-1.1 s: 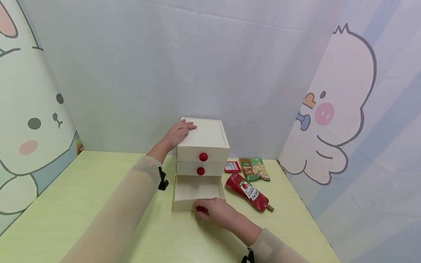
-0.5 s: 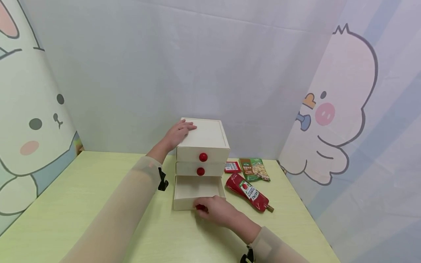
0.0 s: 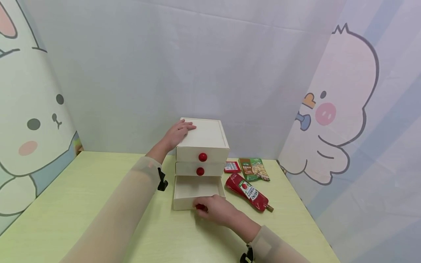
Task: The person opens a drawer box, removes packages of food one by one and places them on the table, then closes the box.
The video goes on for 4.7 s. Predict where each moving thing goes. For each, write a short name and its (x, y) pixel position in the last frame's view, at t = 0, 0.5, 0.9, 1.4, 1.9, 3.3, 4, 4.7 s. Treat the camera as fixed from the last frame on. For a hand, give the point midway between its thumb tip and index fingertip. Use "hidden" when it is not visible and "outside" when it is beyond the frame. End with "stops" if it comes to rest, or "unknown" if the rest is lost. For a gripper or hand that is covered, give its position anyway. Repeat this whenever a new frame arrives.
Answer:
white drawer with red knob: (199, 195) (199, 194) (198, 192) (198, 190) (197, 188) (195, 184) (195, 181) hidden
right hand: (195, 214) (194, 211) (194, 210) (193, 206) (193, 202) (193, 193) (193, 189) unknown

